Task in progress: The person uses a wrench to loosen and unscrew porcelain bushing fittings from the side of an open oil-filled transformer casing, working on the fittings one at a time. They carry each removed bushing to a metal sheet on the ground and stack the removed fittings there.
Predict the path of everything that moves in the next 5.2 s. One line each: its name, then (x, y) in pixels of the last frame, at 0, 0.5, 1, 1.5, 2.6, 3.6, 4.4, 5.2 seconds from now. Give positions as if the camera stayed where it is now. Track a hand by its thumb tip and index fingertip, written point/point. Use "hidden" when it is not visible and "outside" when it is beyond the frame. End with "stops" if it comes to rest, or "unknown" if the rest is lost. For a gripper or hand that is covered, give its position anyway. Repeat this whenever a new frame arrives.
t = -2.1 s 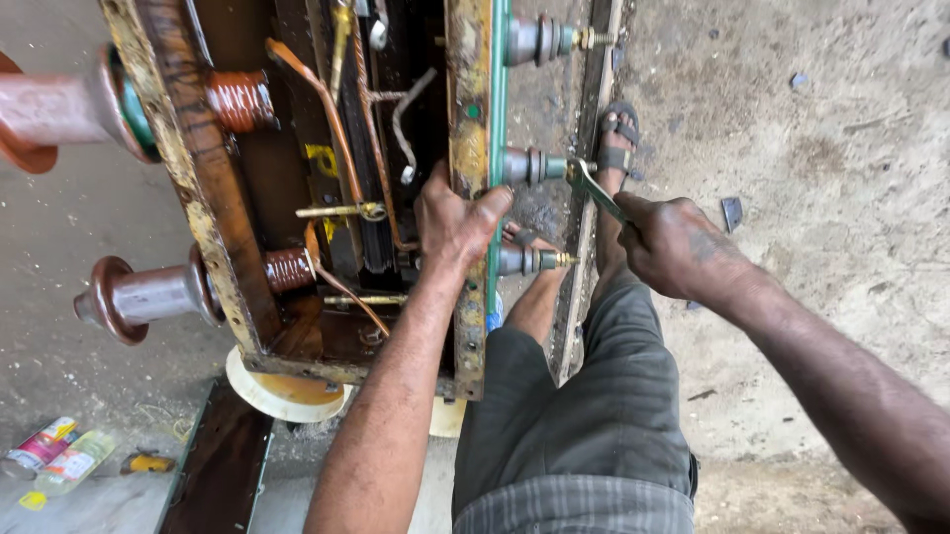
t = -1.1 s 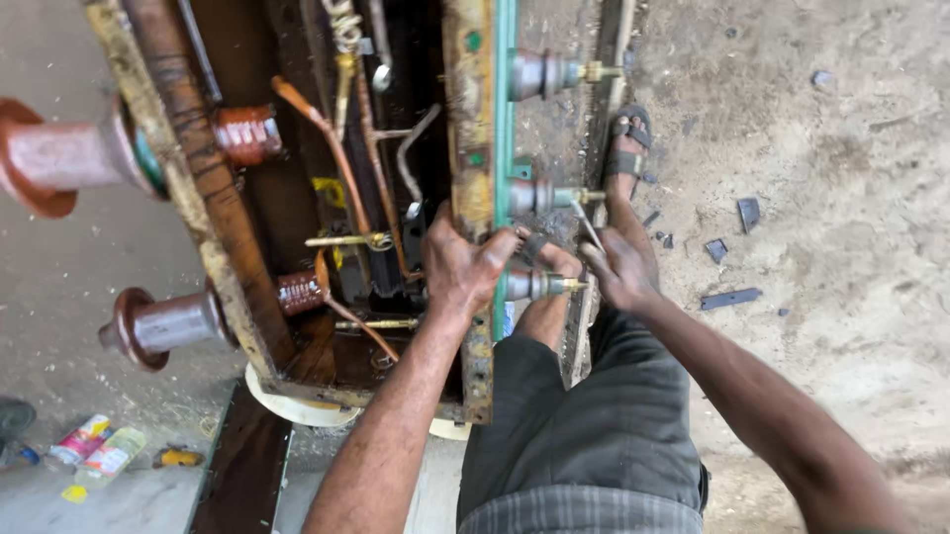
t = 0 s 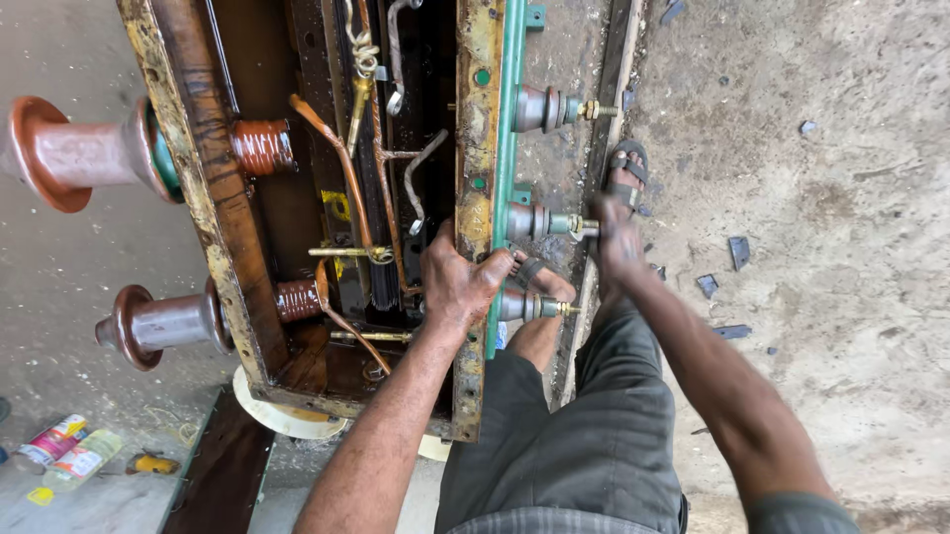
steel open-ended wrench: (597, 230) (722, 155) (637, 150) (611, 179) (623, 192) outside (634, 47) (685, 0)
left hand: (504, 252)/(484, 230) (511, 254)/(493, 236) (511, 263)/(491, 237) (506, 260)/(483, 216) (502, 271)/(478, 230) (508, 269)/(483, 236) (527, 269)/(474, 227) (521, 293)/(475, 259)
right hand: (596, 222)/(585, 179) (743, 191)/(727, 146) (668, 173)/(650, 143) (607, 199)/(613, 158) (634, 223)/(631, 195) (724, 2)/outside (607, 67)/(610, 34) (741, 12)/(765, 15)

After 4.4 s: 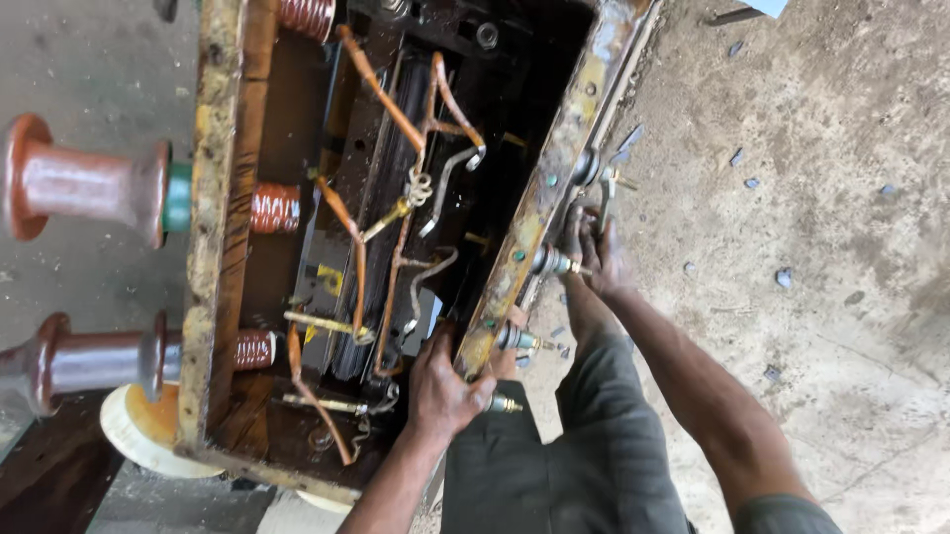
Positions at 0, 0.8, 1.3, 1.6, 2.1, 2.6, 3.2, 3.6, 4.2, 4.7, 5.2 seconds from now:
steel open-ended wrench: (604, 211) (660, 196) (604, 220) (629, 116) (593, 74) (557, 31) stops
small porcelain bushing with brass stud: (588, 168) (588, 168) (588, 168) (588, 168) (588, 168) (588, 168) hidden hidden hidden (622, 196) (611, 182)
left hand: (490, 368)/(450, 319) (474, 380)/(437, 338) (477, 382)/(440, 337) (467, 384)/(437, 341) (464, 389)/(435, 348) (474, 404)/(438, 354) (498, 374)/(439, 326) (524, 291)/(495, 256) (530, 186)/(527, 170) (538, 188)/(521, 165) (526, 190)/(502, 159)
right hand: (582, 218)/(589, 193) (686, 237)/(698, 239) (580, 258)/(580, 230) (613, 89)/(636, 98) (569, 95)/(586, 62) (533, 84)/(560, 6) (595, 221)/(571, 195) (603, 214)/(612, 198) (589, 216)/(588, 196) (619, 217)/(616, 220) (624, 209)/(626, 199)

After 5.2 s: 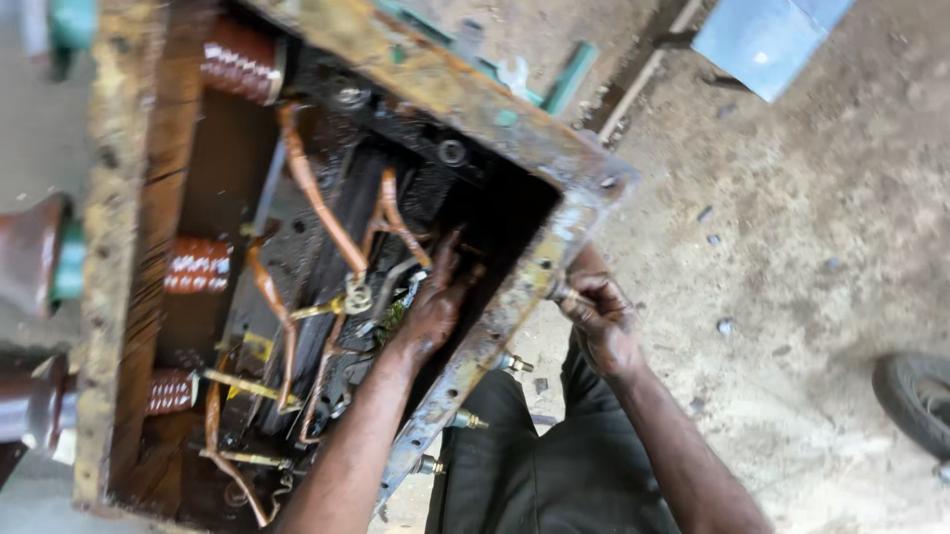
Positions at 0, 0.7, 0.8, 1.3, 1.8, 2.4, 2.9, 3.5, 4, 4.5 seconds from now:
small porcelain bushing with brass stud: (561, 292) (538, 286) (533, 285) (531, 285) (535, 285) (517, 287) (522, 289) (518, 288) (511, 288) (508, 287)
left hand: (480, 270)/(462, 225) (453, 264)/(442, 223) (451, 266)/(439, 225) (455, 265)/(442, 224) (446, 264)/(438, 226) (437, 267)/(434, 234) (445, 269)/(443, 231) (448, 271)/(450, 233) (443, 274)/(452, 234) (438, 272)/(446, 234)
right hand: (575, 299)/(579, 288) (582, 287)/(561, 298) (578, 298)/(575, 299) (573, 307)/(568, 302) (565, 314)/(568, 300) (572, 306)/(564, 305) (572, 310)/(565, 307) (578, 309)/(560, 305) (570, 296)/(551, 307) (575, 297)/(549, 308)

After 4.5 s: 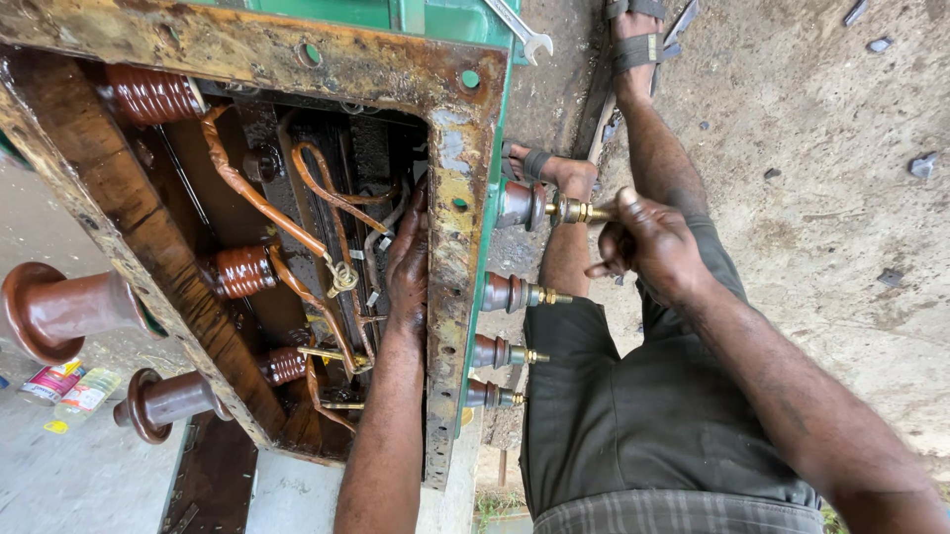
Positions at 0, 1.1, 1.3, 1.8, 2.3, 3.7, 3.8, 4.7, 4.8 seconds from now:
left hand: (426, 219)/(440, 171) (426, 217)/(440, 173) (427, 217)/(444, 173) (433, 219)/(448, 169) (438, 195)/(449, 154) (449, 219)/(474, 180) (448, 219)/(474, 182) (447, 219)/(449, 186) (453, 213)/(458, 181)
right hand: (620, 194)/(593, 214) (619, 199)/(595, 229) (605, 228)/(604, 222) (586, 238)/(601, 183) (544, 233)/(532, 152) (598, 239)/(595, 226) (600, 236)/(591, 218) (602, 204)/(592, 237) (599, 209)/(592, 240)

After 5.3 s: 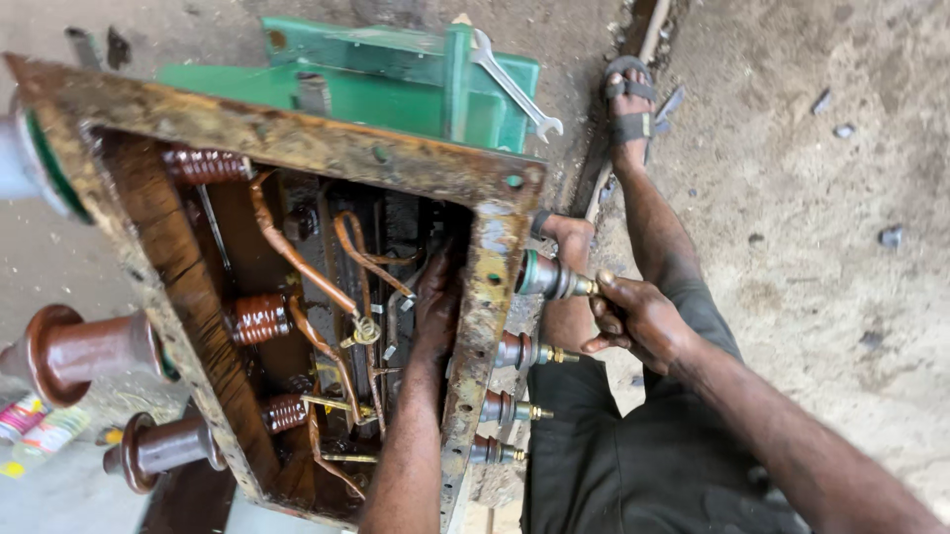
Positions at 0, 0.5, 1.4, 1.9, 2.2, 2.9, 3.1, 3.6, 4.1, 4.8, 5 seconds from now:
small porcelain bushing with brass stud: (551, 277) (600, 273) (641, 279) (615, 267) (594, 276) (592, 267) (592, 255) (602, 257) (602, 258) (593, 258) (590, 252)
left hand: (465, 269)/(463, 235) (530, 254)/(515, 205) (516, 235)/(503, 202) (525, 233)/(509, 206) (510, 236)/(506, 208) (495, 242)/(495, 209) (507, 236)/(495, 209) (492, 244)/(495, 200) (503, 229)/(489, 189) (501, 217)/(493, 192) (500, 215)/(492, 193)
right hand: (606, 274)/(603, 310) (625, 250)/(621, 262) (634, 244)/(637, 265) (614, 267)/(620, 247) (603, 250)/(587, 273) (598, 250)/(591, 265) (599, 257)/(597, 255) (613, 233)/(604, 255) (609, 250)/(609, 255) (614, 240)/(592, 252) (602, 256)/(594, 224)

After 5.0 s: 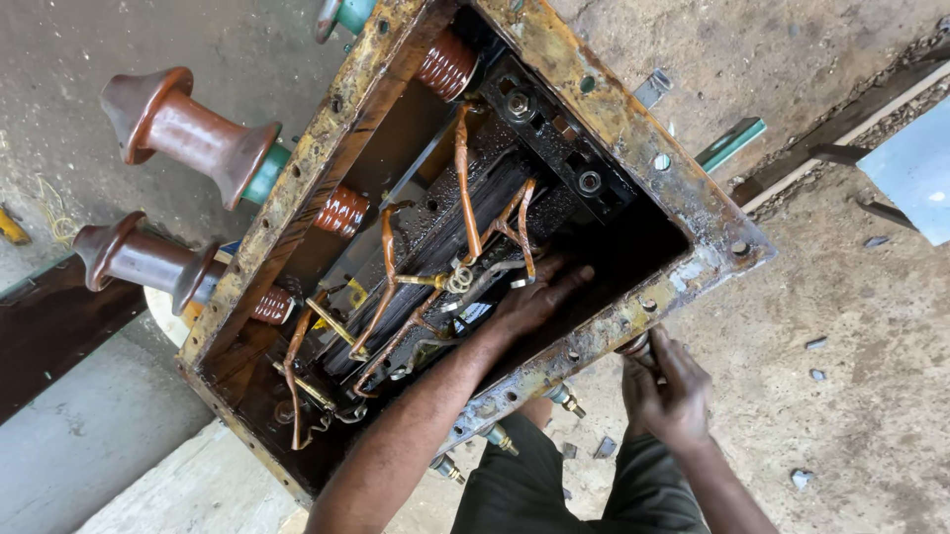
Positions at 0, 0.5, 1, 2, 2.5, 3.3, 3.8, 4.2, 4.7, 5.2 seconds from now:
small porcelain bushing with brass stud: (638, 347) (638, 349) (630, 349) (610, 346) (606, 340) (605, 337) (603, 334) (639, 360) (622, 381) (660, 391)
left hand: (587, 272)/(575, 250) (589, 282)/(573, 256) (570, 276)/(563, 258) (559, 268)/(563, 264) (551, 266)/(555, 258) (528, 258)/(527, 250) (538, 285)/(539, 255) (532, 307)/(552, 278) (539, 302)/(552, 268) (557, 326)/(578, 292)
right hand: (640, 357)/(646, 328) (658, 367)/(661, 349) (653, 376)/(655, 369) (646, 360)/(628, 345) (645, 359)/(627, 347) (621, 366)/(629, 337) (578, 354)/(607, 298) (617, 367)/(643, 336) (625, 392)/(616, 369) (684, 398)/(655, 374)

